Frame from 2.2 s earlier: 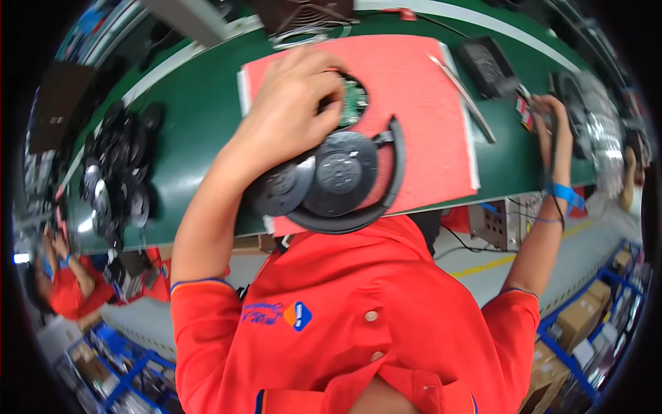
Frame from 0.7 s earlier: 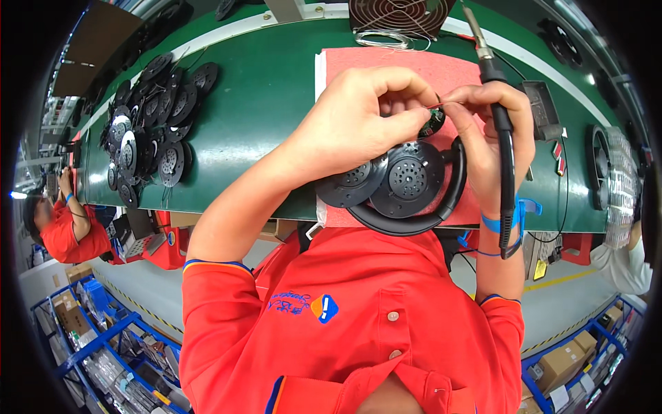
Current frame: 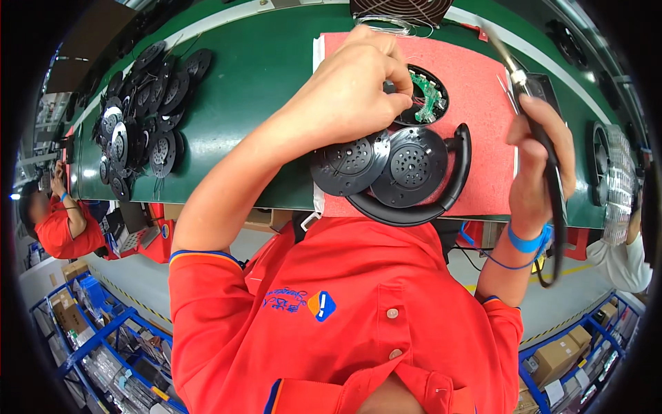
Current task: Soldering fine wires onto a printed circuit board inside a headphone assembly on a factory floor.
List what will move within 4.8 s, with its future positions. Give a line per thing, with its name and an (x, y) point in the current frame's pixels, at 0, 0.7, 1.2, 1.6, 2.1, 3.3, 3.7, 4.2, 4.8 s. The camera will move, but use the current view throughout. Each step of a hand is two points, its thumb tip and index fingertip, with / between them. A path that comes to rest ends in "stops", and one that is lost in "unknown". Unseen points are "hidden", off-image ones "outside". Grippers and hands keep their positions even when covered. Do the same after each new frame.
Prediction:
soldering iron with black handle: (534, 122) (507, 168) (502, 166) (497, 171) (503, 174) (503, 175) (398, 241) (494, 213) (552, 192)
black headphones with open earcup: (408, 153) (408, 153) (408, 153) (408, 153) (408, 153) (408, 153) (340, 194) (580, 254) (540, 156)
black headphones with open earcup: hidden hidden hidden hidden hidden hidden hidden (341, 34) (223, 112)
left hand: (398, 101)/(395, 96) (401, 97)/(405, 92) (399, 98)/(402, 92) (401, 100)/(404, 98) (403, 107)/(402, 104) (395, 111)/(395, 106) (330, 152)/(329, 151) (305, 62)/(304, 57) (179, 144)/(182, 137)
right hand: (526, 125)/(523, 102) (512, 154)/(485, 151) (496, 143)/(479, 146) (492, 148)/(474, 154) (508, 155)/(484, 158) (507, 163)/(477, 150) (379, 262)/(381, 250) (571, 311)/(582, 310) (540, 185)/(543, 176)

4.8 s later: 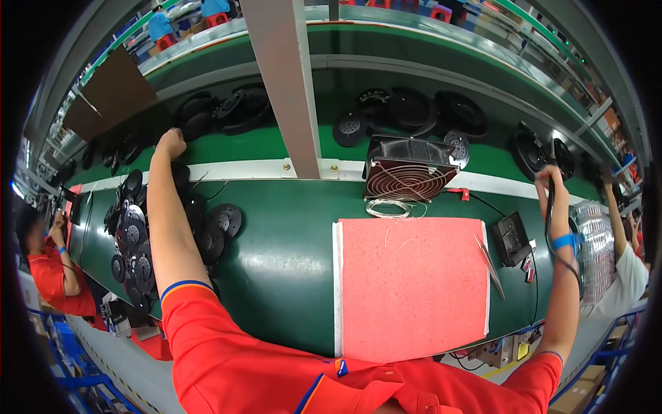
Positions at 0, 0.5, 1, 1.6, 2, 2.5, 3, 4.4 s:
soldering iron with black handle: (551, 191) (573, 256) (507, 140) (459, 121) (462, 111) (454, 105) (449, 103) (494, 123)
black headphones with open earcup: (540, 155) (581, 137) (581, 137) hidden hidden hidden hidden hidden
black headphones with open earcup: (222, 112) (193, 35) (394, 156) (393, 156) (407, 156) (399, 153) (387, 150) (388, 153)
round black speaker plate with wires: hidden hidden hidden hidden hidden hidden (288, 107) (324, 151)
left hand: (179, 144)/(181, 137) (160, 38)/(151, 20) (360, 124)/(361, 98) (393, 110)/(401, 100) (259, 74)/(261, 63) (204, 61)/(205, 59) (306, 63)/(311, 62) (393, 105)/(394, 100)
right hand: (539, 185)/(542, 175) (559, 253)/(565, 247) (479, 152)/(489, 146) (438, 140)/(438, 124) (446, 127)/(443, 113) (438, 123)/(438, 112) (423, 127)/(429, 108) (497, 137)/(480, 104)

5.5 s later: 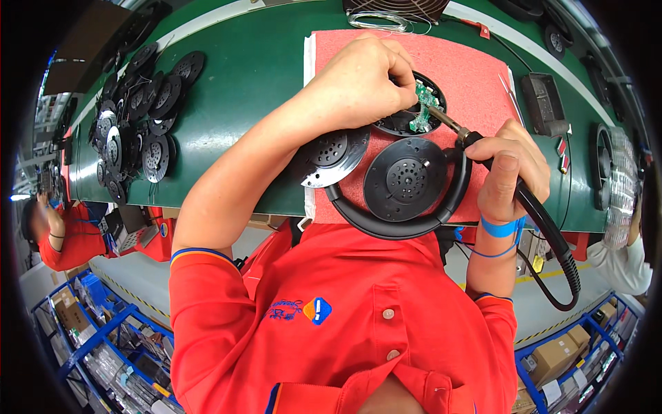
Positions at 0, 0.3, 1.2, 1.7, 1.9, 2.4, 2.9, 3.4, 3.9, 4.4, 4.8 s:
right hand: (504, 151)/(479, 150) (503, 152)/(479, 151) (503, 151)/(479, 154) (498, 145)/(477, 149) (511, 155)/(482, 152) (512, 155)/(484, 154) (509, 151)/(483, 154) (513, 160)/(485, 159) (505, 155)/(481, 159) (502, 150)/(477, 154) (496, 152)/(476, 154)

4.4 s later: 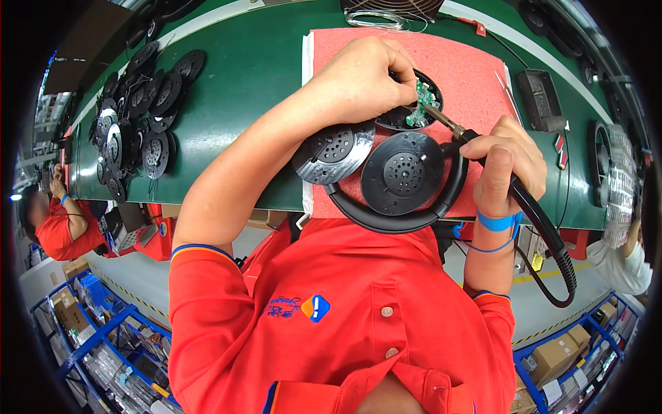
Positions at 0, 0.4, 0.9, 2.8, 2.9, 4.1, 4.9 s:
soldering iron with black handle: (494, 164) (493, 164) (501, 167) (495, 167) (497, 168) (493, 168) (582, 192)
left hand: (408, 97)/(407, 90) (408, 95)/(407, 88) (407, 95)/(406, 88) (406, 103)/(405, 98) (406, 104)/(405, 98) (407, 101)/(407, 96) (395, 101)/(398, 98)
right hand: (498, 143)/(474, 148) (492, 145)/(473, 149) (505, 153)/(480, 153) (493, 148)/(474, 152) (495, 149)/(474, 153) (488, 148)/(471, 154) (579, 163)/(579, 158)

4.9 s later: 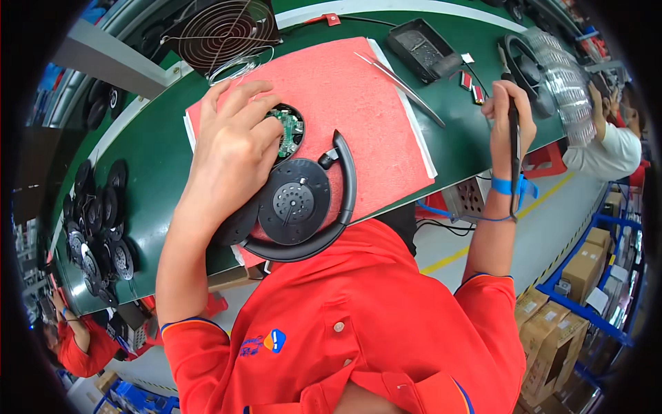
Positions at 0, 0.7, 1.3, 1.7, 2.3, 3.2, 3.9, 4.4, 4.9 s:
soldering iron with black handle: (513, 114) (494, 115) (329, 83) (347, 71) (337, 71) (385, 101) (358, 174) (355, 167) (353, 165)
small silver battery with wires: (478, 94) (446, 67) (287, 100) (270, 108) (261, 138) hidden hidden hidden hidden
left hand: (270, 136)/(270, 133) (268, 115)/(267, 95) (271, 119)/(268, 101) (277, 124)/(279, 99) (269, 105)/(271, 110) (261, 137)/(261, 132) (268, 136)/(263, 133) (268, 136)/(264, 131) unknown
right hand: (496, 87)/(494, 82) (454, 85)/(468, 69) (291, 118)/(283, 83) (306, 99)/(305, 70) (293, 103)/(299, 62) (381, 139)/(369, 97) (341, 162)/(346, 166) (329, 147)/(337, 156) (327, 145)/(334, 156)

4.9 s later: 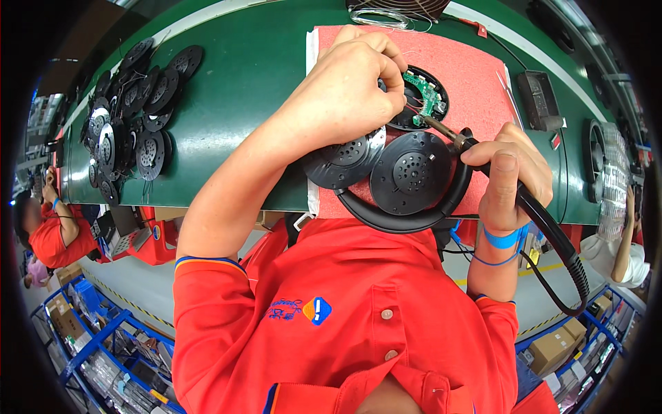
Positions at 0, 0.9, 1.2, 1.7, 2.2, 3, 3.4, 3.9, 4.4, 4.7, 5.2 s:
soldering iron with black handle: (495, 173) (510, 176) (508, 177) (498, 176) (482, 200) (464, 223) (549, 223) (569, 54) (585, 160) (526, 153) (502, 182)
black headphones with open earcup: (408, 156) (408, 156) (408, 156) (408, 156) (408, 156) (410, 155) (514, 128) (566, 33) (569, 44) (569, 44) hidden
black headphones with open earcup: hidden hidden hidden hidden hidden hidden hidden outside (222, 93) (408, 139) (417, 151)
round black speaker plate with wires: (344, 151) (344, 151) (344, 151) (344, 151) (344, 151) (344, 151) (483, 90) hidden hidden hidden hidden
small silver battery with wires: hidden hidden hidden hidden hidden (382, 106) (508, 63) hidden hidden hidden hidden
right hand: (489, 146)/(473, 155) (513, 154)/(490, 163) (508, 153)/(488, 161) (491, 145)/(476, 158) unknown

